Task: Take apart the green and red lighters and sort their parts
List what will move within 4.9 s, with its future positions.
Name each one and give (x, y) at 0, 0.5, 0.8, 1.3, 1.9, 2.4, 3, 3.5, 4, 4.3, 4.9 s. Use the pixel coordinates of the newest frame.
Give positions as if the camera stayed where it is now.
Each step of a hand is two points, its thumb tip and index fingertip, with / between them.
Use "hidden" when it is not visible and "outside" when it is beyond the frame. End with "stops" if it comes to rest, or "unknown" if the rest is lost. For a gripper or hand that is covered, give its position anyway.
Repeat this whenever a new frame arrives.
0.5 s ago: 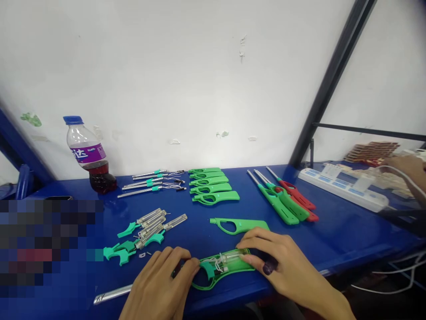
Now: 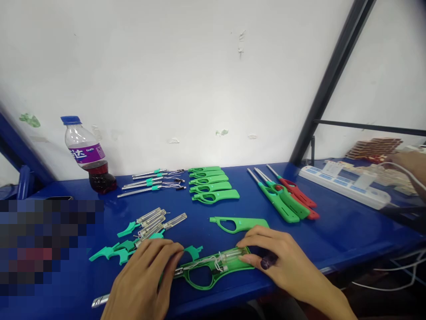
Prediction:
green lighter shell half (base): (220, 268) (224, 268) (222, 269) (225, 270) (225, 264) (210, 279) (215, 269) (216, 265) (214, 266) (213, 265) (212, 263)
metal lighter nozzle tube with teal collar: (160, 280) (146, 283) (146, 286) (146, 285) (143, 288) (96, 310) (163, 284) (92, 309) (97, 301) (91, 300) (127, 193)
clear lighter fuel tank: (232, 255) (232, 254) (230, 254) (232, 252) (229, 247) (201, 270) (187, 229) stops
purple-handled screwdriver: (267, 260) (264, 253) (257, 254) (263, 259) (266, 264) (240, 283) (218, 231) (259, 260) stops
left hand: (178, 257)/(184, 248) (204, 261)/(216, 257) (203, 263)/(215, 261) (204, 265)/(216, 261) (206, 264)/(214, 244) (150, 285)/(184, 277) (157, 258)/(174, 250) (159, 275)/(183, 270) (144, 293)/(184, 263) (146, 286)/(185, 265) (155, 188)/(159, 185)
right hand: (241, 255)/(236, 252) (238, 259)/(237, 253) (233, 261)/(228, 254) (262, 251)/(234, 246) (241, 247)/(231, 243) (208, 276)/(198, 267) (206, 230)/(195, 231) (235, 264)/(227, 250) (234, 265)/(225, 250) (234, 265)/(225, 250) (230, 266)/(225, 249)

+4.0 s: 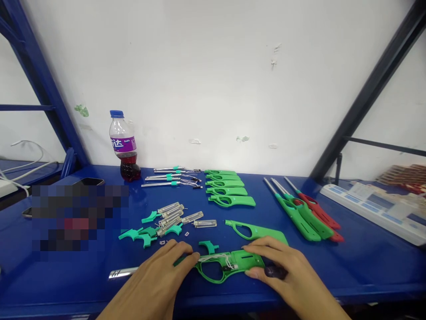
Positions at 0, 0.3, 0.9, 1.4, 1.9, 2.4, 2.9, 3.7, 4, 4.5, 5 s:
green lighter shell half (cover): (258, 232) (258, 232) (258, 232) (258, 232) (258, 232) (258, 232) (258, 232) (258, 232) (258, 232) (269, 233) (261, 240)
green lighter shell half (base): (229, 266) (228, 265) (227, 263) (227, 262) (226, 262) (241, 260) (235, 245) (200, 204) (233, 211) (249, 218) (249, 218)
metal lighter nozzle tube with teal collar: (132, 271) (133, 268) (162, 182) (172, 186) stops
purple-handled screwdriver: (274, 271) (273, 272) (273, 270) (273, 271) (273, 271) (297, 273) (290, 273) (269, 264) (274, 268) (275, 273) (313, 304)
left hand: (165, 275)/(202, 257) (170, 268)/(205, 257) (180, 182)/(182, 179) (183, 192)/(182, 185) (185, 178)/(186, 176) (241, 274)/(249, 244) (232, 254)/(236, 235) (204, 210)/(207, 196) (230, 218)/(231, 211) (260, 238)/(253, 229) (254, 262)/(255, 255)
right hand: (247, 270)/(240, 253) (248, 270)/(240, 253) (244, 270)/(239, 252) (244, 269)/(239, 252) (246, 263)/(241, 241) (274, 246)/(261, 246) (266, 248)/(258, 241) (258, 252)/(257, 264) (264, 257)/(255, 265) (263, 258)/(252, 268) (289, 267)/(277, 265)

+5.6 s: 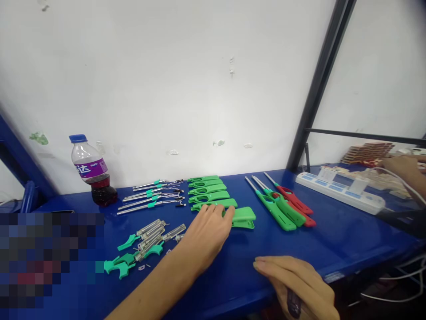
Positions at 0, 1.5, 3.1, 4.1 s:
green lighter shell half (cover): (236, 214) (229, 216) (222, 219) (222, 219)
purple-handled screwdriver: (294, 303) (278, 297) hidden (326, 221)
left hand: (222, 228)/(232, 212) (225, 227)/(223, 216) (180, 288)/(187, 262) unknown
right hand: (270, 266)/(259, 267) (259, 267)/(248, 267) (189, 236)/(182, 232) (269, 209)/(276, 207)

